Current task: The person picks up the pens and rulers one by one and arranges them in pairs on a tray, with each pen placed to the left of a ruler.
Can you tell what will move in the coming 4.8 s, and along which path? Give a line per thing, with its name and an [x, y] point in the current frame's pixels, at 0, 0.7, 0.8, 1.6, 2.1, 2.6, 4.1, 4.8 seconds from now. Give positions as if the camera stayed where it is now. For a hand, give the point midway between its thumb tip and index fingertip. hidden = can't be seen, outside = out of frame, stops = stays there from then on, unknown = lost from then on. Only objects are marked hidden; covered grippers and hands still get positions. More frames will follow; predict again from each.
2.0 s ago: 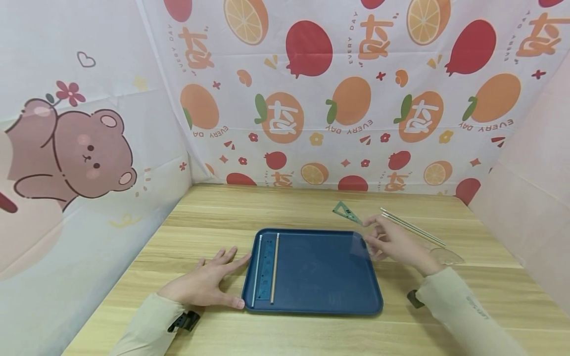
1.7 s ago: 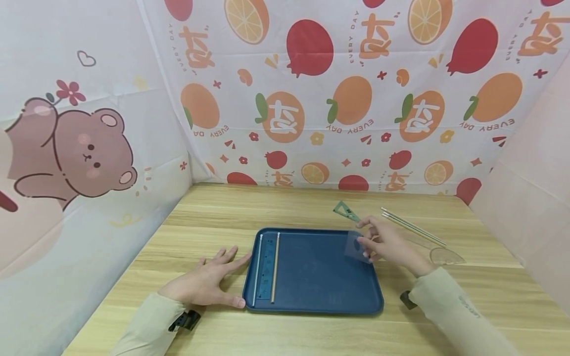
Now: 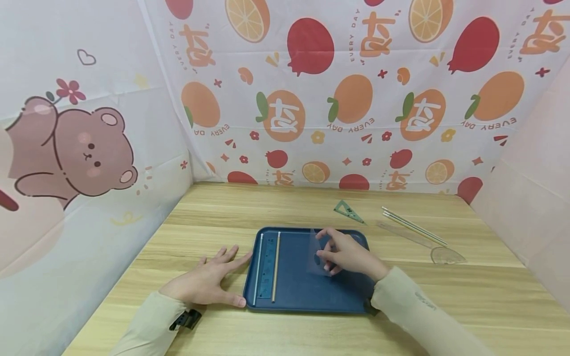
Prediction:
clear plastic set square: [316, 259] [306, 263] [305, 263] [296, 267] [294, 270] [291, 274] [288, 278] [288, 278]
right hand: [301, 248] [291, 251] [290, 252] [282, 257] [279, 261] [277, 264] [274, 269] [273, 269]

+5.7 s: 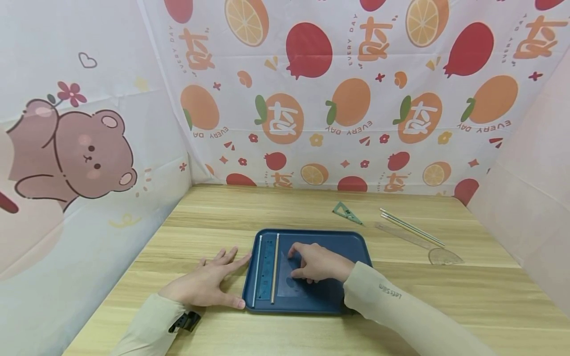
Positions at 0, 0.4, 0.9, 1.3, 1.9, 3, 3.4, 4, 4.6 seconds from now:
right hand: [275, 269] [278, 266] [285, 261] [293, 256] [304, 252] [320, 242] [328, 237] [336, 232] [347, 225]

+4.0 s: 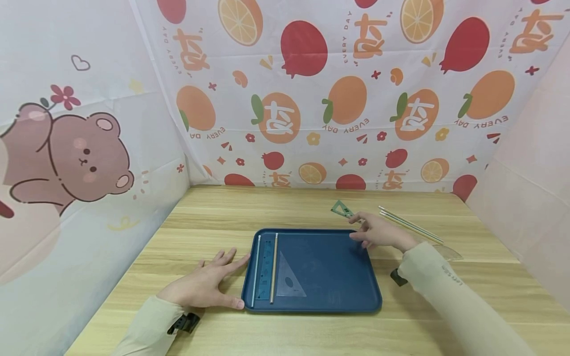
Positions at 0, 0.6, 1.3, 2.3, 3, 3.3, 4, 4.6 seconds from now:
tan wooden pencil: [411, 227] [411, 227] [411, 227] [411, 227] [411, 227] [411, 227] [402, 222] [400, 222]
right hand: [335, 231] [346, 224] [360, 220] [381, 215] [391, 214] [392, 216] [390, 224] [387, 226]

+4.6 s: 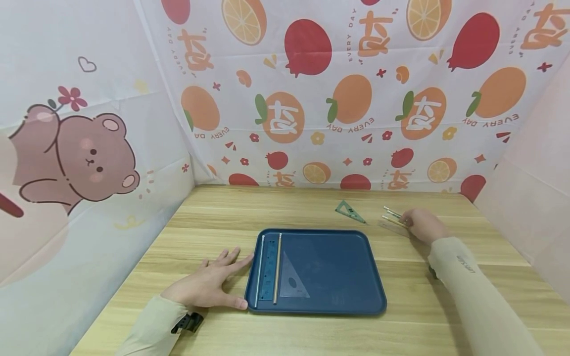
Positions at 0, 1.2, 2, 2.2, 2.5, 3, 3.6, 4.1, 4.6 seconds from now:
tan wooden pencil: [406, 223] [410, 222] [411, 219] [411, 220] [410, 219] [406, 220] [394, 223] [388, 229] [376, 235]
right hand: [392, 227] [393, 220] [391, 210] [391, 208] [390, 206] [386, 206] [377, 207] [371, 209] [360, 214]

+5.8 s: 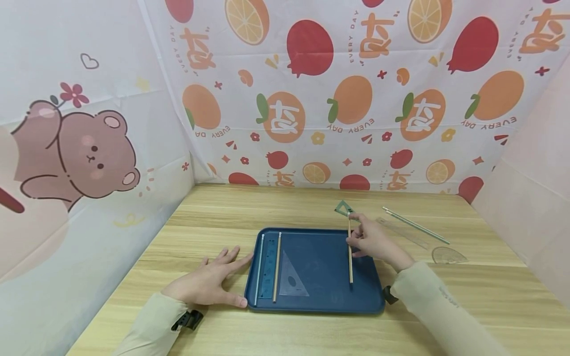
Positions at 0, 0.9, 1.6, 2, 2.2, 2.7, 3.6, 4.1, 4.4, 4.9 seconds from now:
tan wooden pencil: [350, 251] [323, 264] [310, 270] [306, 273] stops
right hand: [332, 229] [305, 242] [290, 250] [286, 252] [285, 253] [284, 254] [300, 249] [321, 245] [338, 242] [361, 238]

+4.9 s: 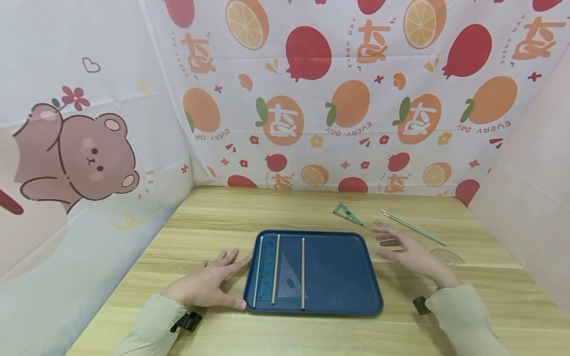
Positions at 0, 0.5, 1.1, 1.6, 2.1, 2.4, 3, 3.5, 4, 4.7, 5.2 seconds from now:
clear plastic protractor: [447, 256] [447, 256] [447, 256] [441, 257] [440, 258] [439, 258] [434, 258] [429, 258] [429, 258] [433, 262] [435, 258]
right hand: [360, 240] [393, 239] [421, 249] [427, 256] [423, 254] [422, 255] [419, 254] [419, 259] [420, 260] [427, 255] [424, 248]

